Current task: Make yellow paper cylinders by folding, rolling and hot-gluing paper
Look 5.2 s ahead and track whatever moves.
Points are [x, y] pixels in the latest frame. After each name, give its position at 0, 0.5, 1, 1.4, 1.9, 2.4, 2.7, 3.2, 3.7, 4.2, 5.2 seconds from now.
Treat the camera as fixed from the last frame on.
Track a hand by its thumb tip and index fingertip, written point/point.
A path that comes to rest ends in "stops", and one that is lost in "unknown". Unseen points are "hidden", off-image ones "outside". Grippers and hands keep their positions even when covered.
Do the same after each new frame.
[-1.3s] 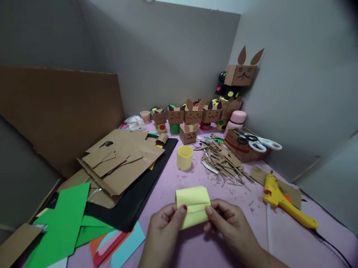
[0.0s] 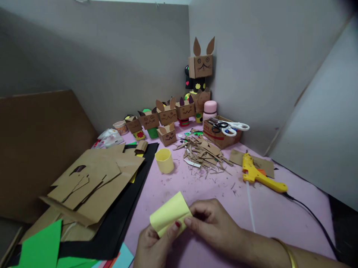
rolled yellow paper sheet: [170, 214] [172, 213] [175, 207] [176, 206] [178, 224] [181, 228] [181, 228] [181, 232] [183, 232] [182, 232] [175, 213]
left hand: [181, 222]/[182, 218] [160, 206]/[168, 200] [169, 210]/[172, 206] [177, 218]/[155, 195] [170, 228]/[173, 214] [171, 230]/[177, 219] [173, 232]/[178, 221] [171, 230]/[178, 225] [175, 231]/[181, 222] [173, 229]/[179, 223] [171, 217]/[179, 226]
right hand: [185, 222]/[185, 230] [187, 225]/[181, 225] [187, 237]/[178, 227] [188, 215]/[189, 228] [187, 224]/[183, 235] [187, 228]/[183, 240] [186, 230]/[185, 243] [186, 228]/[182, 238] [188, 222]/[188, 237] [188, 221]/[187, 234] [187, 209]/[183, 217]

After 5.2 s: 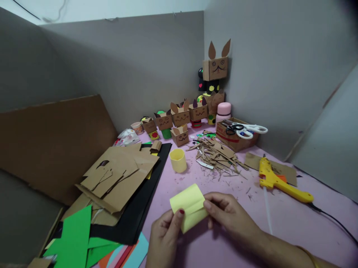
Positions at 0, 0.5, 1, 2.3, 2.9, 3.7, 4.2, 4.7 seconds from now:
rolled yellow paper sheet: [189, 208] [190, 207] [185, 211] [192, 200] [193, 205] [192, 209] stops
left hand: [186, 211]/[193, 220] [190, 223]/[195, 217] [179, 209]/[188, 205] [189, 214]/[192, 215] [188, 215]/[192, 208] [187, 215]/[191, 207] [186, 213]/[190, 206] [182, 210]/[188, 205]
right hand: [201, 205]/[196, 213] [200, 215]/[197, 226] [201, 224]/[199, 230] [200, 206]/[198, 217] [204, 195]/[203, 208] [199, 202]/[194, 207] [200, 201]/[201, 211] [204, 191]/[203, 205]

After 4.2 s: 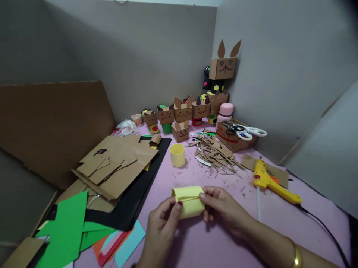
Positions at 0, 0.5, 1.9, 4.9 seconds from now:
rolled yellow paper sheet: [189, 202] [187, 200] [186, 198] [182, 193]
yellow hot glue gun: [263, 178] [263, 178] [263, 178] [229, 201]
left hand: [183, 204]/[188, 198] [180, 200]/[185, 196] [174, 195]/[178, 188] [170, 190]/[174, 183]
right hand: [198, 194]/[197, 204] [203, 185]/[200, 199] [243, 172]/[239, 169] [222, 214]/[222, 221]

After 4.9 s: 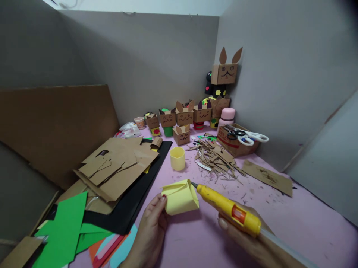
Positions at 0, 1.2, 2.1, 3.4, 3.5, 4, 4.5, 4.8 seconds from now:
rolled yellow paper sheet: [181, 197] [199, 210] [201, 214] [198, 212] [198, 212] [194, 210] [196, 211] [198, 214]
yellow hot glue gun: [228, 208] [231, 191] [226, 192] [227, 192] [227, 192] [229, 191] [226, 193] [226, 194]
left hand: [169, 195]/[173, 187] [189, 215]/[195, 210] [191, 215]/[198, 208] [188, 213]/[195, 204] [188, 213]/[195, 204] [186, 208]/[191, 204] [187, 212]/[193, 206] [190, 214]/[197, 208]
right hand: [220, 222]/[220, 229] [216, 203]/[219, 203] [214, 211]/[217, 205] [212, 211]/[218, 207] [213, 211]/[218, 207] [214, 207]/[217, 202] [214, 206]/[215, 205] [212, 210]/[215, 206]

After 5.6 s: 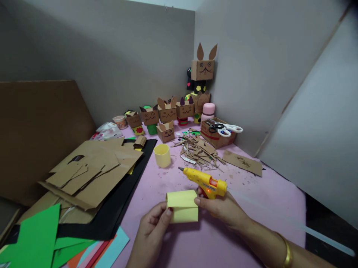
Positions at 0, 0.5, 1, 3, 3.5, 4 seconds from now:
right hand: [195, 201]/[198, 196] [195, 201]/[198, 196] [195, 201]/[198, 196] [196, 200]/[198, 198] [196, 200]/[198, 196] [200, 192]/[201, 193]

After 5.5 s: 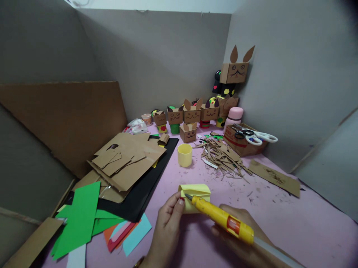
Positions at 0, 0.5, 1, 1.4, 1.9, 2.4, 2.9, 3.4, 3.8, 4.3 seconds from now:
rolled yellow paper sheet: [195, 197] [193, 196] [194, 196] [193, 196] [195, 197] [195, 197] [188, 194] [190, 194] [187, 193] [185, 190]
yellow hot glue gun: [222, 218] [223, 218] [223, 220] [224, 221] [223, 223] [225, 223] [227, 216] [226, 218] [229, 215] [231, 212]
left hand: [185, 198]/[191, 187] [184, 198]/[190, 190] [186, 198]/[191, 188] [185, 198]/[190, 186] [187, 198]/[193, 188] [187, 199]/[194, 192] [179, 195]/[181, 183] [180, 196]/[182, 184] [178, 194]/[179, 183] [175, 192]/[178, 183]
right hand: [211, 227]/[225, 232] [213, 227]/[227, 231] [211, 229]/[227, 233] [211, 228]/[228, 233] [211, 229]/[226, 235] [210, 230]/[227, 236] [216, 222]/[228, 231] [214, 223]/[227, 232] [219, 220]/[228, 230] [220, 217]/[234, 227]

